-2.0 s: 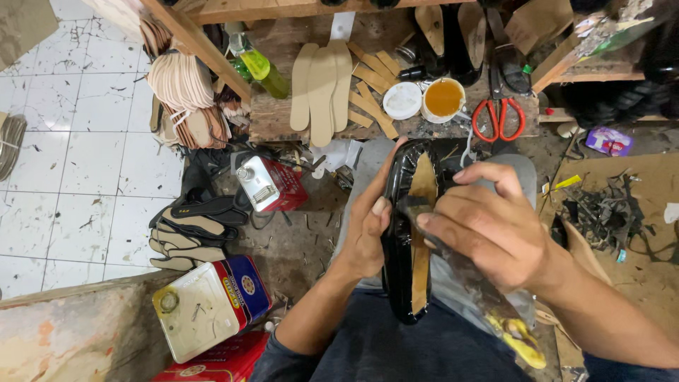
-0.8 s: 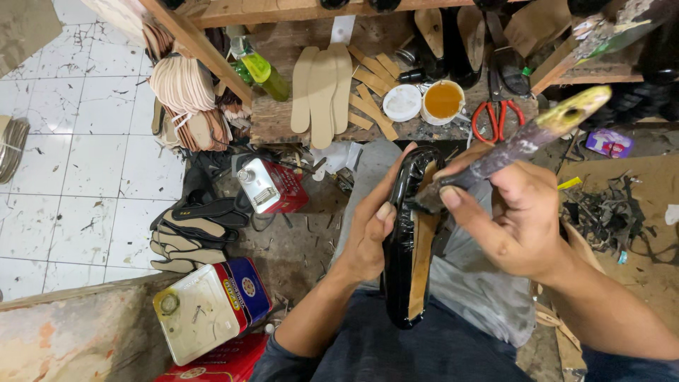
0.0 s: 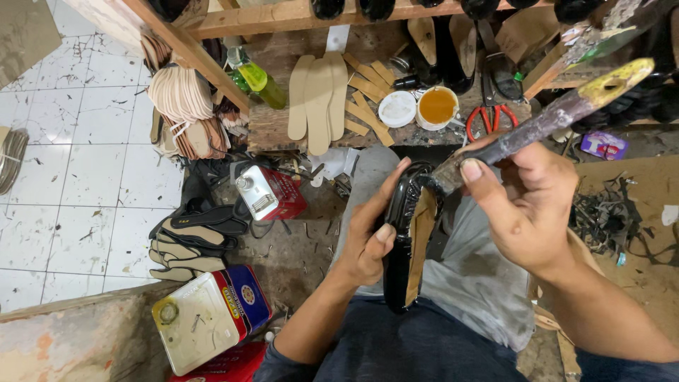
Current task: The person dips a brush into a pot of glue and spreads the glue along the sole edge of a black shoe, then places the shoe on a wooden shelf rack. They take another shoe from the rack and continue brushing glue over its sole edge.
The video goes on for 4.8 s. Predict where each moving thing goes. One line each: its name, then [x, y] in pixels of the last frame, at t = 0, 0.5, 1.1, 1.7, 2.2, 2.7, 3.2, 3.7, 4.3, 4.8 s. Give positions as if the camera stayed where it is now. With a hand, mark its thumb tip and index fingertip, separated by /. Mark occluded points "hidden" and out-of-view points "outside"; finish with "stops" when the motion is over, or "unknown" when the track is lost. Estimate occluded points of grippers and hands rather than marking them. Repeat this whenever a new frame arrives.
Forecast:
glue brush with yellow-tipped handle: [541, 125] [507, 252] [457, 99] [459, 99] [518, 166] [513, 183] [520, 199] [504, 228] [499, 234] [475, 273]
glossy black shoe with tan sole: [410, 236] [401, 238] [360, 228] [358, 226] [397, 214] [398, 223] stops
left hand: [390, 229]/[403, 163] [371, 228]/[395, 165] [317, 209]/[371, 188] [321, 218]/[353, 195] [367, 217]/[373, 175] [373, 226]/[377, 176] [375, 228]/[380, 178] [371, 226]/[381, 175] [370, 222]/[384, 173] [367, 209]/[381, 171]
right hand: [470, 168]/[471, 159] [442, 200]/[447, 183] [448, 113]/[458, 111] [454, 115]/[466, 109] [454, 164]/[457, 149] [445, 181]/[448, 161] [443, 189]/[449, 166] [445, 202]/[446, 182] [439, 215]/[439, 184] [438, 235]/[425, 211]

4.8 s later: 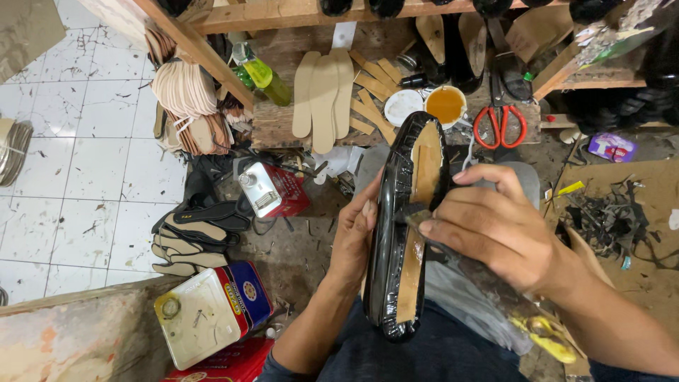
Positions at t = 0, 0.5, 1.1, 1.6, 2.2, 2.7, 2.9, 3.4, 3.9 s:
glue brush with yellow-tipped handle: [483, 281] [480, 296] [458, 342] [519, 145] [486, 84] [455, 100] [457, 103] [540, 167] [543, 233]
glossy black shoe with tan sole: [404, 226] [402, 215] [401, 204] [411, 223] [370, 213] [362, 204] [365, 203] [402, 176] [428, 178]
left hand: [373, 211]/[387, 172] [367, 199]/[386, 165] [363, 186]/[384, 155] [374, 206]/[399, 167] [341, 206]/[358, 195] [337, 233]/[328, 194] [352, 232]/[332, 193] [403, 226]/[372, 186] [411, 229]/[394, 207]
right hand: [445, 241]/[433, 216] [443, 259]/[427, 234] [418, 286]/[413, 273] [461, 157]/[466, 140] [470, 99]/[475, 91] [453, 114]/[461, 106] [459, 118]/[468, 108] [478, 169]/[482, 153] [465, 208]/[472, 184]

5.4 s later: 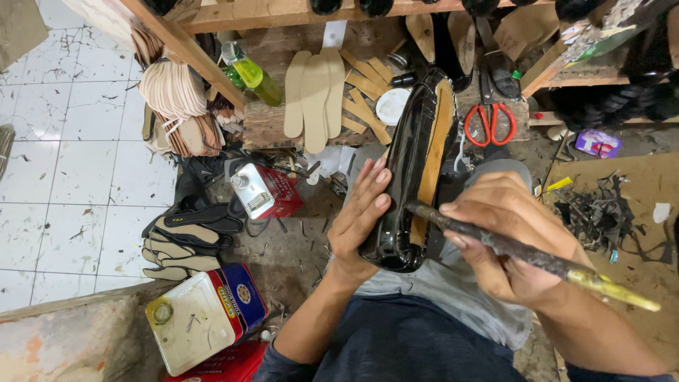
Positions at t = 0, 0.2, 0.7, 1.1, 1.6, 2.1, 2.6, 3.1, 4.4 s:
glue brush with yellow-tipped handle: [528, 255] [523, 286] [522, 285] [525, 294] [516, 303] [525, 296] [528, 296] [512, 302] [455, 94]
glossy black shoe with tan sole: [415, 173] [414, 173] [412, 175] [416, 176] [418, 179] [424, 187] [429, 195] [431, 205] [368, 220]
left hand: [407, 218]/[389, 194] [406, 217]/[388, 192] [408, 218]/[390, 190] [410, 218]/[392, 188] [409, 218]/[393, 186] [412, 224]/[400, 186] [414, 229]/[402, 183] [420, 241]/[407, 182] [319, 207]/[337, 187]
right hand: [449, 230]/[452, 205] [440, 252]/[450, 229] [445, 247]/[449, 224] [443, 254]/[449, 228] [452, 264]/[442, 227] [451, 266]/[442, 232] [450, 263]/[447, 235] [446, 264]/[439, 240] [447, 110]/[460, 107]

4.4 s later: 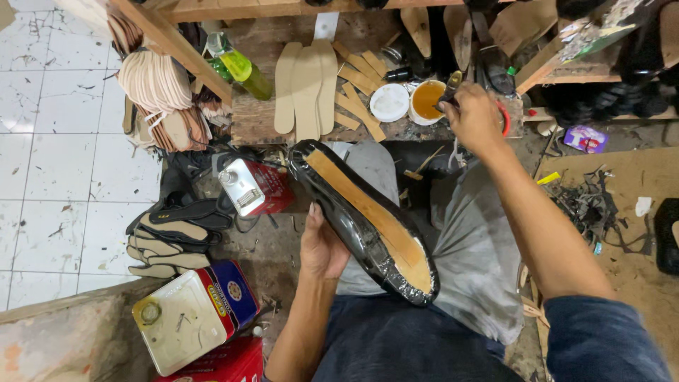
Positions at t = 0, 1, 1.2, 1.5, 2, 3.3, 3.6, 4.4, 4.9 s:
glue brush with yellow-tipped handle: [450, 91] [514, 201] [497, 215] [505, 211] [485, 235] [457, 247] [453, 250] [442, 271] [431, 314]
glossy black shoe with tan sole: [363, 221] [400, 220] [392, 220] [392, 223] [392, 225] [389, 225] [387, 224] [385, 218] [367, 205]
left hand: [312, 209]/[330, 187] [361, 210]/[370, 160] [361, 209]/[364, 163] [359, 212]/[360, 165] [358, 212]/[358, 167] [346, 200]/[365, 162] [348, 197]/[366, 163] [347, 183]/[364, 152] [323, 172]/[359, 161]
right hand: [442, 107]/[454, 104] [448, 175]/[461, 156] [434, 185]/[448, 161] [438, 184]/[454, 162] [429, 192]/[444, 175] [427, 215]/[422, 188] [427, 220]/[419, 194] [421, 239]/[409, 216] [406, 271]/[394, 251]

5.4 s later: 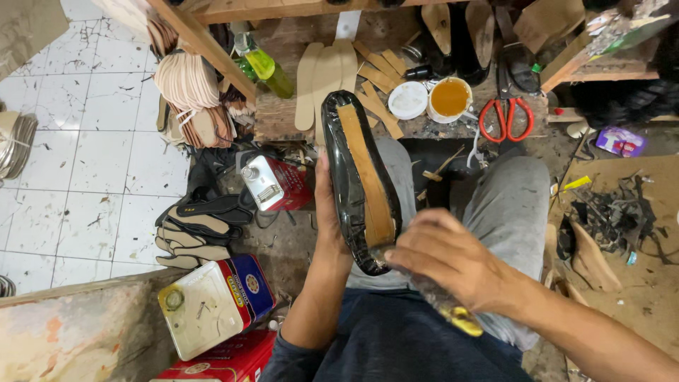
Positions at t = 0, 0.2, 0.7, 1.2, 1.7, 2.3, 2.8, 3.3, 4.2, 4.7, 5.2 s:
glue brush with yellow-tipped handle: [428, 289] [422, 231] [416, 228] [556, 153] [552, 162] [552, 172] [537, 170] [533, 170] [578, 128] [536, 160] [507, 83]
glossy black shoe with tan sole: [361, 183] [371, 185] [370, 186] [350, 201] [255, 102] outside outside outside stops
glossy black shoe with tan sole and white toe patch: outside outside outside outside outside outside outside outside [391, 150] [387, 171] [376, 225]
left hand: [321, 150]/[355, 139] [332, 150]/[366, 140] [335, 160]/[369, 152] [325, 226]/[315, 201] [275, 160]/[263, 144] outside outside outside [313, 140]/[349, 137] [333, 183]/[379, 110] [345, 197]/[400, 189]
right hand: [402, 270]/[390, 248] [408, 246]/[397, 228] [417, 228]/[405, 208] [520, 160]/[521, 149] [530, 162]/[528, 156] [529, 173]/[526, 165] [516, 173]/[513, 164] [509, 174]/[508, 165] [523, 158]/[571, 105] [503, 166]/[546, 112] [486, 91]/[495, 95]

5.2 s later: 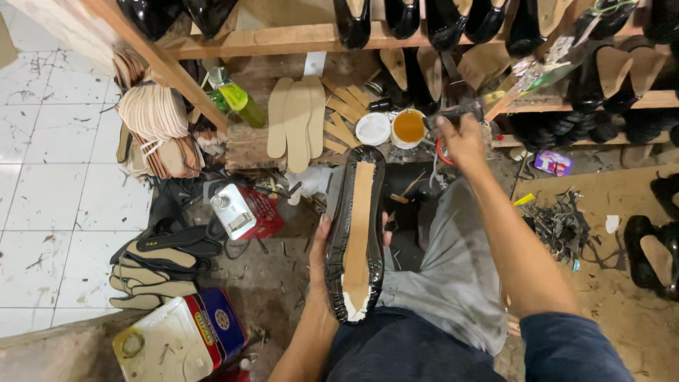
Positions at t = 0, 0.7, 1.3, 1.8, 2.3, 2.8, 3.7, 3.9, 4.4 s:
glue brush with yellow-tipped handle: [456, 114] [423, 112] [514, 90] [465, 195] [473, 189] [462, 210] [440, 273] [441, 266] [432, 295]
glossy black shoe with tan sole and white toe patch: [355, 233] [343, 240] [365, 216] [384, 207] [386, 208] [384, 206] [381, 197] stops
left hand: [320, 217]/[371, 208] [313, 229]/[334, 203] [337, 206]/[349, 178] [354, 208]/[359, 168] [358, 210]/[364, 170] [354, 206]/[360, 167] [350, 196]/[356, 158] [350, 193]/[353, 157] [349, 190]/[354, 160]
right hand: [440, 120]/[447, 123] [419, 132]/[426, 121] [461, 116]/[463, 108] [418, 184]/[426, 166] [422, 178]/[428, 162] [410, 196]/[415, 181] [407, 245]/[402, 219] [409, 252]/[400, 223] [403, 262]/[392, 238]

